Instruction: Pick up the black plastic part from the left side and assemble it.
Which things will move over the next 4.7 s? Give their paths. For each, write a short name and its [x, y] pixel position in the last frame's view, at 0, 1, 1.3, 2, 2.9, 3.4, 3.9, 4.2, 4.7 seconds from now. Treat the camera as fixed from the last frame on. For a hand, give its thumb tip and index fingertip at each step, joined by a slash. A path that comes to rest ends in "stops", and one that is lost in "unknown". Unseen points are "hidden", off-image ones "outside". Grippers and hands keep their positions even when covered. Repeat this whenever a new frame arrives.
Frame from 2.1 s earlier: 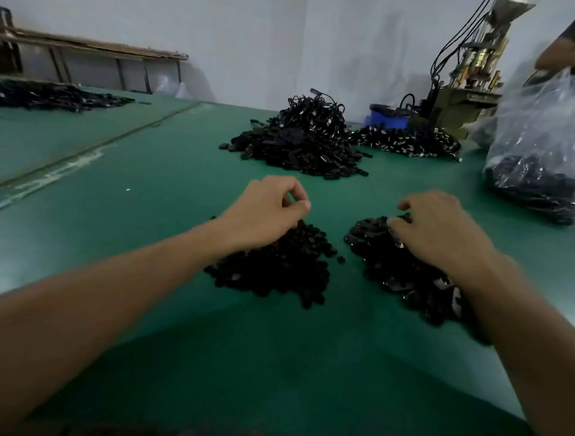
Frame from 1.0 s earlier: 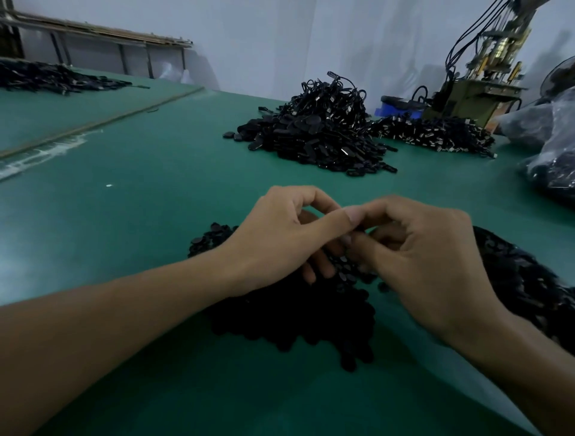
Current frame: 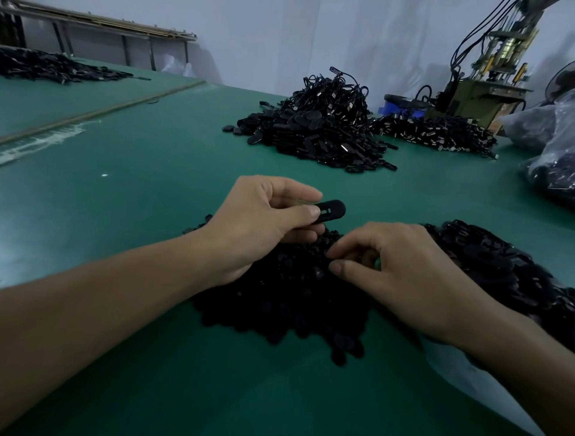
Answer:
black oval plastic shell: [326, 211] [323, 201] [320, 210] [332, 206] [341, 217] [332, 218] [325, 216] [328, 220] [336, 214]
small round black button: hidden hidden [359, 222] [354, 211] hidden hidden hidden hidden hidden
left hand: [317, 214]/[320, 203] [330, 207]/[339, 188] [329, 197]/[334, 195] [321, 201]/[325, 197] [336, 220]/[339, 210] [343, 233]/[342, 212] [339, 225]/[337, 208] [334, 228]/[335, 214] [336, 227]/[342, 209]
right hand: [327, 262]/[321, 258] [351, 223]/[339, 233] [350, 224]/[335, 213] [350, 215]/[352, 210] [346, 220]/[377, 219] [338, 223]/[355, 216] [351, 228]/[347, 216] [344, 225]/[351, 222] [345, 226]/[349, 221]

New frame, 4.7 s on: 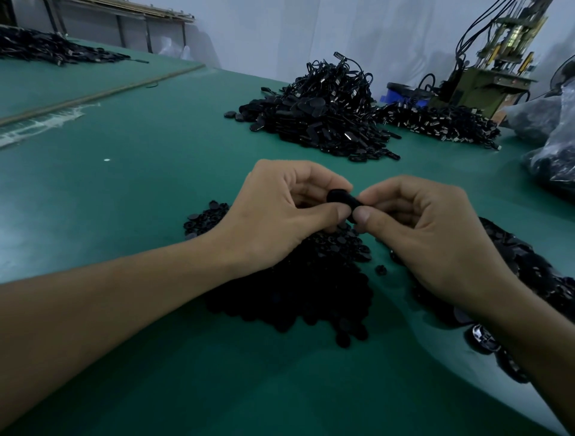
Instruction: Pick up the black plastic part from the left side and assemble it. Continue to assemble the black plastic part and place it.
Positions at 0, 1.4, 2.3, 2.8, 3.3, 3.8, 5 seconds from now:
black oval plastic shell: [345, 200] [346, 212] [244, 165] [238, 168] [232, 172] stops
black oval plastic shell: hidden hidden hidden hidden hidden [372, 197] [337, 187]
left hand: [341, 215]/[348, 196] [346, 218]/[342, 218] [243, 159]/[242, 161] [255, 153]/[243, 154] [374, 210]/[357, 221] [368, 212]/[363, 199] [329, 177]/[331, 168]
right hand: [351, 214]/[355, 209] [354, 219]/[350, 212] [386, 236]/[400, 243] [379, 255]/[399, 252] [396, 203]/[417, 209] [383, 200]/[369, 185] [355, 250]/[350, 247]

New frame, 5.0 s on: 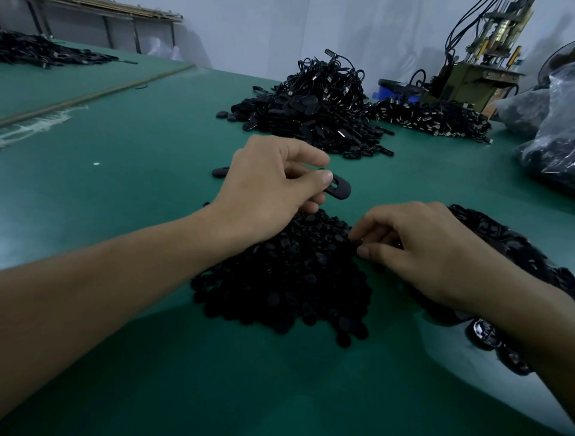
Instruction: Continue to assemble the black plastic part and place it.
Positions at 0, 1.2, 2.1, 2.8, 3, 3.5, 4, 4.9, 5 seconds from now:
black oval plastic shell: [333, 185] [334, 191] [350, 195] [346, 196] [343, 197] [349, 191] [353, 194] [349, 195] [346, 186]
small round black button: [356, 243] [368, 197] hidden hidden hidden hidden hidden hidden hidden
left hand: [324, 175]/[326, 166] [323, 192]/[319, 181] [349, 204]/[345, 193] [348, 199]/[350, 190] [342, 201]/[349, 189] [345, 201]/[345, 184] [347, 204]/[355, 190] [345, 200]/[349, 193] [336, 185]/[341, 180]
right hand: [353, 247]/[348, 245] [374, 192]/[356, 200] [356, 194]/[356, 191] [354, 203]/[373, 208] [351, 207]/[368, 205] [351, 204]/[348, 193] [354, 201]/[361, 206] [352, 199]/[348, 199] [367, 186]/[349, 173]

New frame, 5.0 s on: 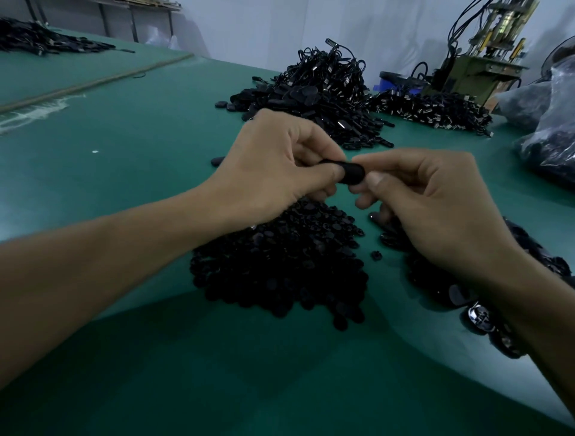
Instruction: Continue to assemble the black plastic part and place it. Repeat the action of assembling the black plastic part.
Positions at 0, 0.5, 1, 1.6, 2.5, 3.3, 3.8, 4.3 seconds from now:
black oval plastic shell: [344, 172] [230, 145] [226, 154] [220, 155] stops
black oval plastic shell: hidden [382, 217] [377, 222] [354, 197] [327, 166] [322, 178] [323, 181] [330, 183]
left hand: [334, 173]/[340, 168] [232, 139]/[222, 128] [221, 147]/[214, 140] [349, 187]/[349, 176] [312, 166]/[319, 164] [312, 174]/[325, 163] [316, 182]/[326, 168] [318, 187]/[327, 175]
right hand: [366, 174]/[348, 160] [368, 219]/[376, 203] [368, 224]/[369, 217] [352, 205]/[350, 169] [340, 230]/[333, 226] [349, 219]/[330, 208] [352, 203]/[336, 193] [352, 199]/[333, 192]

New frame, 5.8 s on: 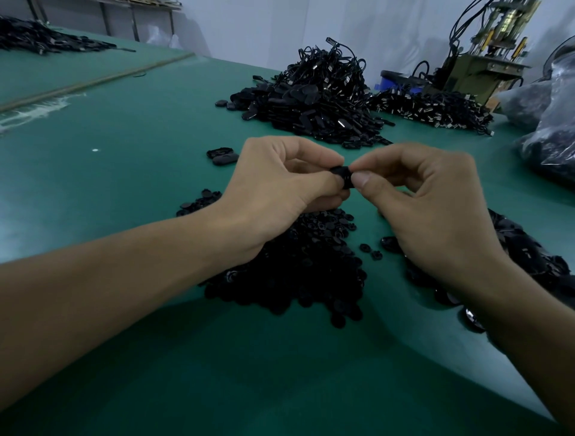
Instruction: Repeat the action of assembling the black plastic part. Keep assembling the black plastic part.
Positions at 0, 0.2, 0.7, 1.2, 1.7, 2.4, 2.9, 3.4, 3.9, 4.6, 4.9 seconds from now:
black oval plastic shell: [341, 176] [345, 176] [349, 176] [345, 175] [338, 180] [342, 181] [346, 182] [282, 143] [220, 151] [215, 155] [215, 155]
left hand: [343, 188]/[339, 173] [347, 188]/[343, 173] [344, 190]/[349, 171] [341, 181]/[349, 166] [339, 184]/[347, 174] [341, 191]/[337, 171] [344, 188]/[341, 173] [276, 147]/[279, 131] [220, 149]/[213, 141] [342, 182]/[341, 180] [331, 176]/[337, 160]
right hand: [352, 173]/[347, 168] [353, 170]/[351, 165] [350, 181]/[365, 173] [351, 186]/[379, 187] [351, 191]/[367, 196] [346, 188]/[351, 183] [349, 185]/[358, 184] [368, 215]/[363, 205] [380, 213]/[365, 211] [369, 185]/[366, 173] [360, 179]/[363, 176]

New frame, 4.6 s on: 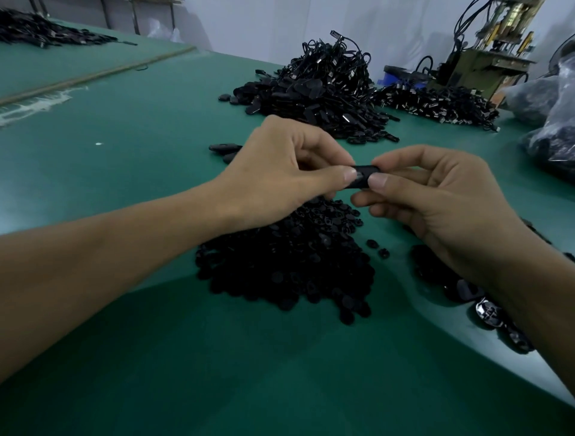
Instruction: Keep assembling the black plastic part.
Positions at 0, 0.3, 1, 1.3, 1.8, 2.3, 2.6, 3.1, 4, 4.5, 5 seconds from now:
black oval plastic shell: [361, 176] [353, 169] [328, 163] [331, 170] [337, 173] [346, 175] [349, 175] [353, 170] [338, 185] [348, 181] [354, 183]
left hand: [350, 176]/[349, 174] [339, 171]/[345, 155] [314, 160]/[324, 152] [318, 169]/[325, 159] [326, 176]/[332, 163] [334, 182]/[339, 168] [345, 184]/[350, 166] [347, 181]/[354, 163] [340, 189]/[347, 178] [343, 196]/[345, 176] [349, 195]/[353, 177]
right hand: [379, 180]/[375, 167] [368, 174]/[371, 171] [339, 219]/[329, 202] [355, 190]/[353, 196] [357, 189]/[350, 181] [360, 178]/[359, 172] [358, 178]/[357, 173] [361, 176]/[362, 170] [351, 190]/[356, 173] [352, 187]/[355, 181] [358, 188]/[365, 187]

